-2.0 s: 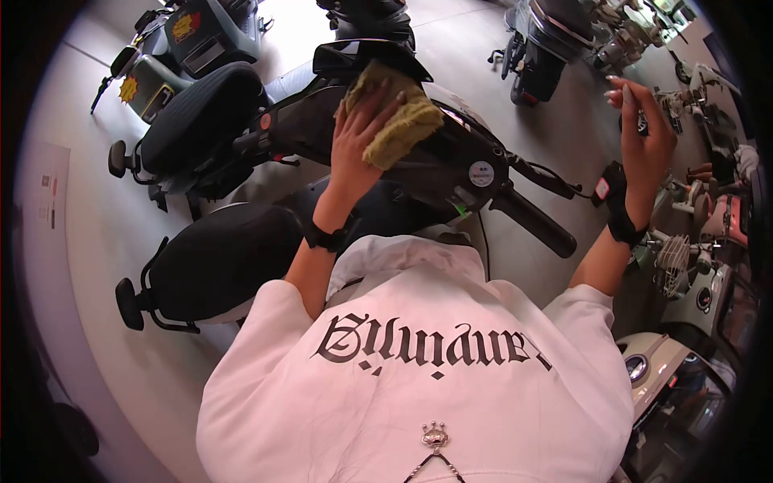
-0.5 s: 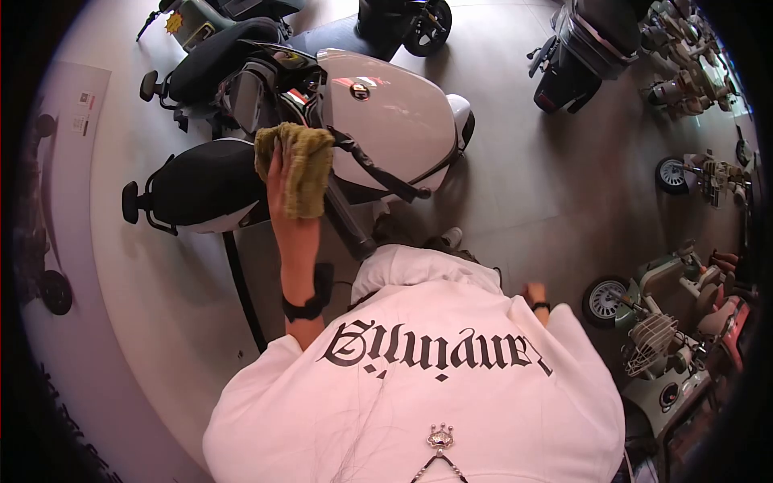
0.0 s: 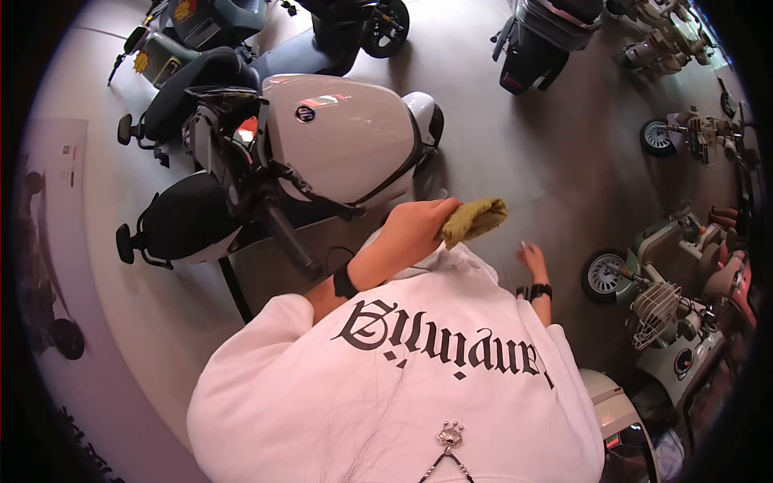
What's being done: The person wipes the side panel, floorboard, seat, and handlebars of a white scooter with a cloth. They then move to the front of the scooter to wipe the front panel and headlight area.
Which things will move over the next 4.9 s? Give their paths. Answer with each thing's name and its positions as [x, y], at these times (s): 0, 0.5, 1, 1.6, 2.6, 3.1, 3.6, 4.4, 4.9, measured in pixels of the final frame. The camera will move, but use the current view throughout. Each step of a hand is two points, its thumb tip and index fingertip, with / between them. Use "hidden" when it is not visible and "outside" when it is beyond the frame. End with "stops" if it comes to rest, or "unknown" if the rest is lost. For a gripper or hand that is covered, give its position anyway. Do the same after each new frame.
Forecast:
olive-yellow cleaning cloth: [473, 220] [435, 99] [306, 80] [260, 86] [346, 131] [305, 143] [286, 87] [293, 81] [323, 76]
left hand: [443, 228]/[458, 207] [417, 97]/[411, 88] [302, 134]/[281, 124] [296, 155]/[275, 159] [385, 115]/[355, 112] [354, 132]/[324, 126] [314, 90]/[284, 90] [315, 61]/[311, 73] [340, 72]/[333, 80]
right hand: [520, 244]/[516, 247] [445, 97]/[439, 99] [331, 94]/[304, 78] [281, 91]/[256, 87] [375, 130]/[355, 143] [339, 143]/[315, 152] [315, 101]/[294, 105] [327, 84]/[315, 85] [352, 88]/[340, 91]

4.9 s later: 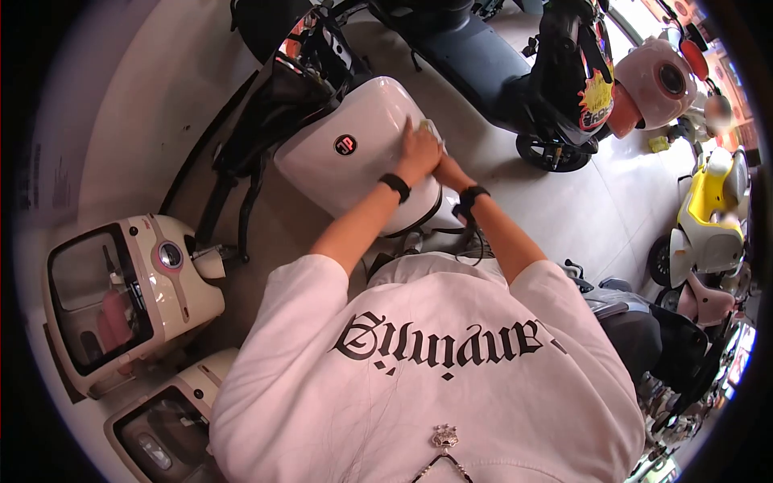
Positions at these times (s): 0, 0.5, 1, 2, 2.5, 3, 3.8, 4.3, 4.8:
olive-yellow cleaning cloth: [429, 127] [363, 145] [291, 146] hidden hidden [380, 165] [425, 147] [327, 140] [362, 203]
left hand: [437, 146]/[428, 139] [361, 180]/[351, 156] [291, 177]/[288, 167] [319, 183]/[295, 187] [288, 198]/[281, 195] [403, 202]/[377, 177] [424, 173]/[433, 152] [338, 183]/[322, 157] [357, 236]/[344, 213]
right hand: [422, 164]/[418, 150] [367, 191]/[355, 170] [296, 177]/[278, 169] [349, 224]/[332, 212] [307, 204]/[293, 190] [402, 188]/[387, 181] [436, 187]/[428, 156] [344, 180]/[327, 163] [368, 232]/[361, 222]

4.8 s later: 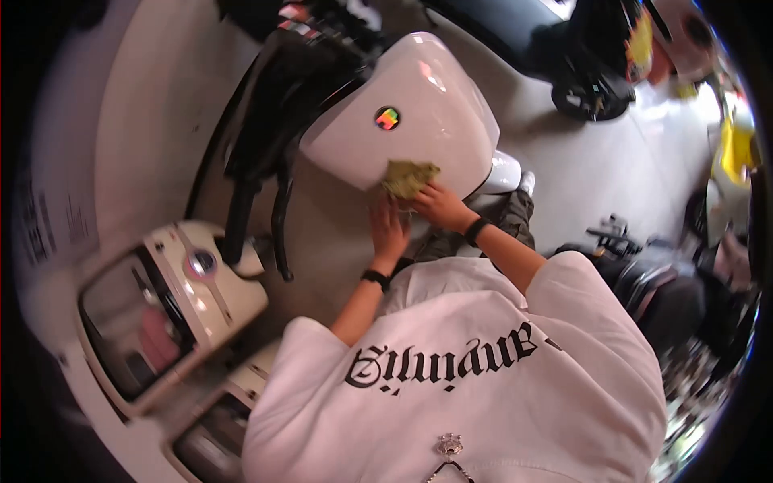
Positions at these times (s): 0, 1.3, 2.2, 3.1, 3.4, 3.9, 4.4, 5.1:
olive-yellow cleaning cloth: [409, 180] [486, 125] [489, 111] [488, 127] [483, 179] [492, 153] [497, 155] [496, 159]
left hand: [407, 218]/[390, 194] [499, 171]/[512, 147] [506, 180]/[510, 176] [492, 151]/[499, 146] [464, 185]/[479, 181] [475, 174]/[487, 175] [472, 185]/[488, 187] [460, 187]/[473, 189]
right hand: [421, 212]/[412, 203] [495, 136]/[490, 128] [490, 118]/[493, 106] [489, 146]/[492, 124] [474, 195]/[481, 174] [479, 177]/[483, 158] [485, 178]/[490, 157] [478, 183]/[484, 163]

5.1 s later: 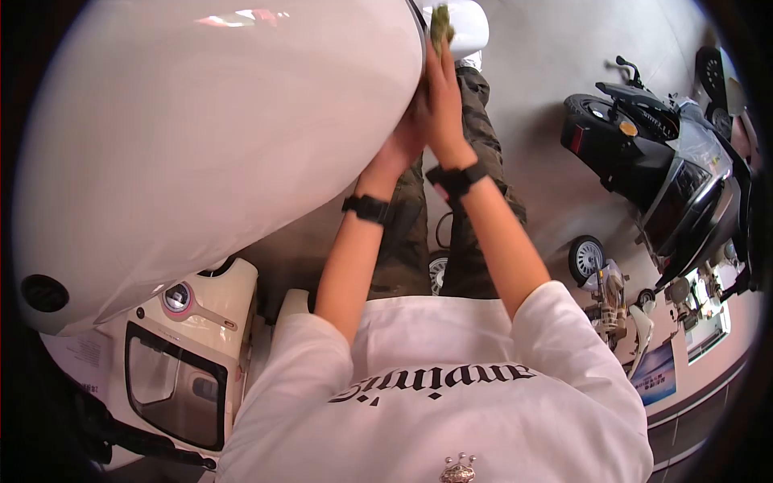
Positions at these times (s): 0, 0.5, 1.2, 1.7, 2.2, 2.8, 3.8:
olive-yellow cleaning cloth: [441, 27] [380, 85] [319, 158] [295, 164] [228, 174] [199, 169] [240, 188]
left hand: [382, 105]/[411, 92] [324, 169]/[336, 150] [277, 172]/[291, 157] [271, 175]/[272, 162] [213, 194]/[221, 181] [203, 177]/[202, 159] [283, 192]/[274, 179]
right hand: [417, 90]/[416, 46] [344, 183]/[339, 158] [295, 183]/[322, 155] [277, 182]/[307, 160] [223, 202]/[242, 176] [245, 196]/[249, 174] [324, 199]/[323, 189]

